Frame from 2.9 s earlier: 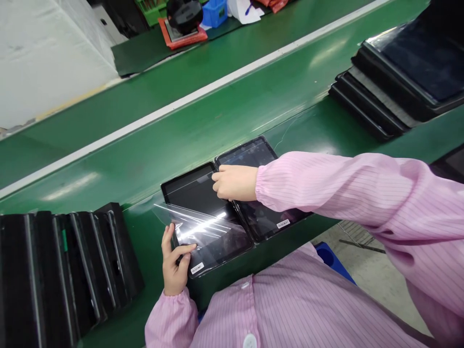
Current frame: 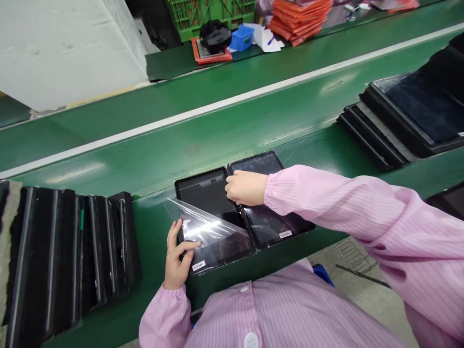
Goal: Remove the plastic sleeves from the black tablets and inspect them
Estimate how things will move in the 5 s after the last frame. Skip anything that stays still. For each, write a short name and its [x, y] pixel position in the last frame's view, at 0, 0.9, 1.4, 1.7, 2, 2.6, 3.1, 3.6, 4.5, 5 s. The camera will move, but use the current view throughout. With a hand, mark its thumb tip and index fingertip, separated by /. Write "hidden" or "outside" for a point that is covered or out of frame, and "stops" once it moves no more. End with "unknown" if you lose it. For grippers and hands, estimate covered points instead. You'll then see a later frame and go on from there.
clear plastic sleeve: [209, 235] [207, 236] [208, 235] [208, 235] [208, 233] [212, 216] [198, 195] [207, 207] [210, 219] [210, 219]
clear plastic sleeve: [267, 198] [267, 198] [267, 198] [267, 198] [267, 198] [267, 198] [267, 198] [267, 198] [267, 198] [274, 204]
left hand: [191, 245]/[199, 245] [191, 245]/[199, 245] [191, 245]/[199, 244] [190, 245]/[198, 245] [189, 245]/[198, 245] [194, 200]/[191, 184] [196, 199]/[182, 179] [194, 199]/[183, 181] [264, 251]/[264, 217] [253, 230]/[236, 197]
right hand: [238, 203]/[240, 203] [238, 205]/[242, 204] [239, 206]/[242, 205] [240, 207]/[243, 205] [238, 204]/[241, 203] [230, 212]/[231, 210] [200, 182]/[199, 186] [224, 171]/[225, 164] [271, 155]/[268, 151] [283, 155]/[285, 158]

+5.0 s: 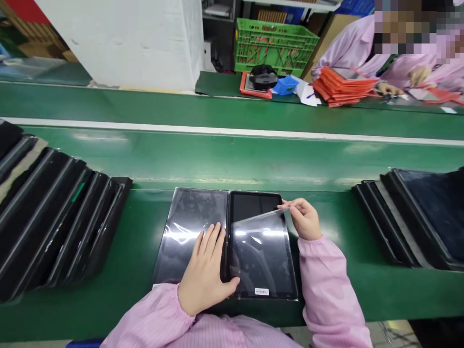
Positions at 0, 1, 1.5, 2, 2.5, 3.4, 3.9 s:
clear plastic sleeve: [262, 253] [273, 236] [239, 251] [258, 249] [259, 249] [265, 251] [256, 249]
left hand: [230, 271]/[226, 229] [226, 261]/[222, 234] [230, 262]/[221, 233] [227, 261]/[223, 234] [174, 238]/[157, 226] [171, 241]/[179, 223] [175, 226]/[188, 219]
right hand: [288, 205]/[289, 209] [306, 205]/[306, 208] [254, 192]/[251, 188] [273, 191]/[270, 184] [282, 240]/[279, 236] [281, 241]/[283, 234] [289, 243]/[283, 224]

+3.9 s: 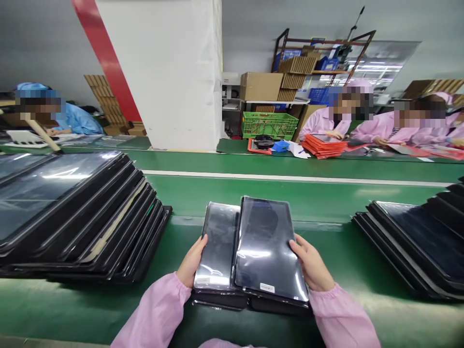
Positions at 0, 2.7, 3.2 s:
black tablet: [219, 247] [242, 228] [243, 228]
black tablet: [268, 248] [252, 226] [255, 226]
clear plastic sleeve: [218, 247] [237, 229] [239, 228]
clear plastic sleeve: [268, 248] [256, 227] [259, 228]
left hand: [210, 235]/[216, 234] [229, 214]/[240, 218] [230, 212]/[240, 220]
right hand: [288, 239]/[285, 235] [249, 209]/[242, 198] [256, 241]/[245, 200]

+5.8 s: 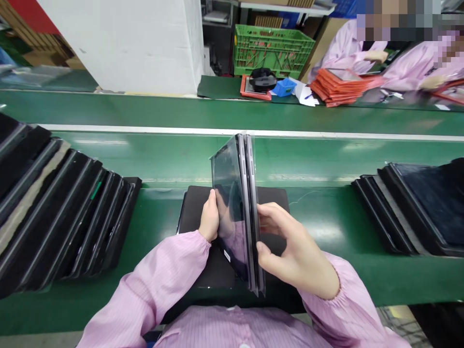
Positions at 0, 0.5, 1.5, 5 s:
black tablet: [233, 211] [233, 210] [233, 210] [231, 305]
black tablet: [253, 213] [252, 213] [252, 213] [248, 305]
left hand: [214, 187]/[225, 195] [214, 187]/[225, 195] [215, 186]/[227, 197] [223, 208]/[227, 147]
right hand: [260, 240]/[245, 213] [259, 249]/[244, 215] [251, 217]/[254, 213] [234, 257]/[229, 193]

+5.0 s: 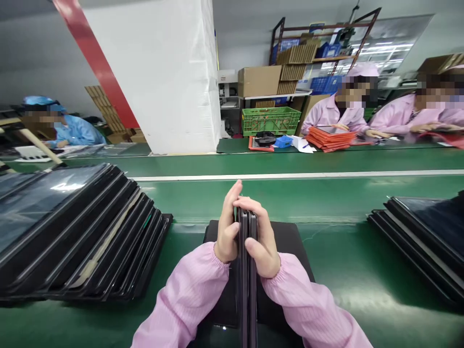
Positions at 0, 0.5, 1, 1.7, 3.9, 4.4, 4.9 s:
black tablet: [244, 274] [239, 260] [239, 255] [239, 255] [246, 267] [245, 260] [245, 254]
black tablet: [253, 274] [249, 259] [250, 254] [250, 255] [262, 268] [261, 260] [260, 252]
clear plastic sleeve: hidden hidden hidden hidden [240, 265] [240, 260] [239, 256]
left hand: [237, 221]/[238, 188] [247, 234]/[248, 191] [247, 237]/[247, 192] [248, 250]/[241, 190] unknown
right hand: [244, 240]/[239, 207] [248, 234]/[238, 199] [248, 232]/[238, 200] [249, 251]/[236, 201] [246, 258]/[249, 230] [333, 242]/[310, 225] [309, 272]/[275, 222]

